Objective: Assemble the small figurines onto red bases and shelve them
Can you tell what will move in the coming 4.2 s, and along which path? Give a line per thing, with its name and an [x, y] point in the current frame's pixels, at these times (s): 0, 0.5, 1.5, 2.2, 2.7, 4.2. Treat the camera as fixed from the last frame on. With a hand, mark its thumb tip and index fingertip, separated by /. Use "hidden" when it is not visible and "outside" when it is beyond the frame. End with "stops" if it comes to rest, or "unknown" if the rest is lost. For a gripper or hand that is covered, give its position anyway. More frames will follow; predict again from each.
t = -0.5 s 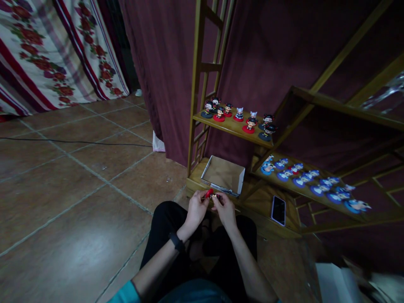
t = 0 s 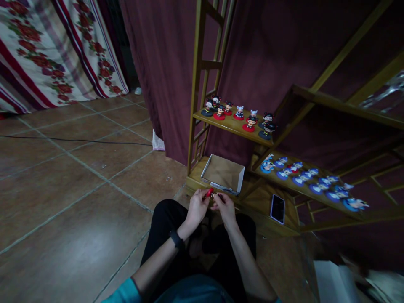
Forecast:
left hand: [210, 198]/[214, 192] [211, 199]/[215, 194] [213, 200]/[214, 197] [207, 197]/[207, 195] [210, 198]/[209, 196] [206, 194]/[206, 193]
right hand: [215, 196]/[215, 194] [215, 197]/[215, 194] [217, 200]/[214, 194] [212, 199]/[210, 195] [211, 199]/[211, 199] [209, 193]/[207, 191]

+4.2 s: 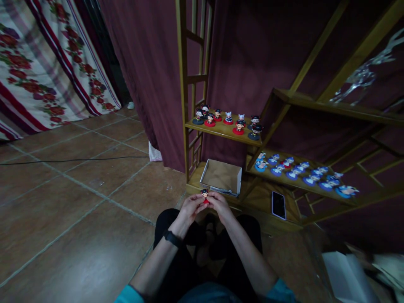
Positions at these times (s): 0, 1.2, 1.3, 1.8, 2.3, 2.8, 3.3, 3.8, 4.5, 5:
small black-haired figurine with red base: [205, 198] [209, 199] [209, 199] [211, 198] [213, 196] [214, 197] [212, 196] [212, 195] [214, 197] [216, 198]
left hand: [205, 198]/[205, 197] [211, 200]/[208, 197] [212, 200]/[209, 197] [212, 199]/[209, 196] [211, 200]/[211, 193] [211, 200]/[212, 193] [212, 197]/[211, 192] [212, 199]/[211, 196] [214, 201]/[212, 191] [215, 200]/[215, 195]
right hand: [208, 197]/[206, 195] [210, 200]/[211, 200] [210, 200]/[211, 200] [212, 199]/[213, 198] [217, 199]/[216, 196] [220, 200]/[216, 196] [214, 198]/[214, 196] [215, 198]/[216, 198] [217, 201]/[218, 197] [219, 201]/[222, 198]

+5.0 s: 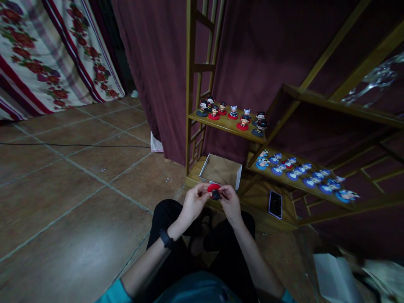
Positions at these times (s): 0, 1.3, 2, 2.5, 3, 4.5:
left hand: [213, 193]/[213, 188] [213, 196]/[213, 192] [213, 195]/[214, 194] [212, 195]/[213, 194] [211, 200]/[214, 193] [215, 202]/[216, 197]
right hand: [217, 194]/[220, 191] [219, 197]/[218, 190] [217, 197]/[216, 194] [215, 198]/[214, 194] [215, 201]/[216, 191] [219, 203]/[219, 193]

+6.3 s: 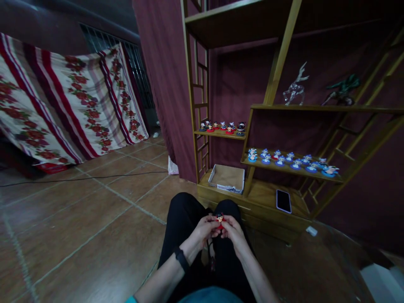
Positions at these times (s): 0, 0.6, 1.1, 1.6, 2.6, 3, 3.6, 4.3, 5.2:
small black-haired figurine with red base: [220, 223] [210, 207] [214, 191] [216, 186] [214, 187] [213, 187] stops
left hand: [222, 223]/[220, 222] [210, 207]/[209, 206] [214, 191]/[214, 190] [215, 188]/[216, 188] [214, 188]/[215, 186] [212, 187]/[212, 186] [212, 187]/[212, 186] [212, 187]/[211, 185] [210, 184]/[210, 185]
right hand: [222, 221]/[221, 219] [212, 206]/[211, 202] [216, 190]/[216, 189] [218, 186]/[218, 185] [214, 187]/[216, 186] stops

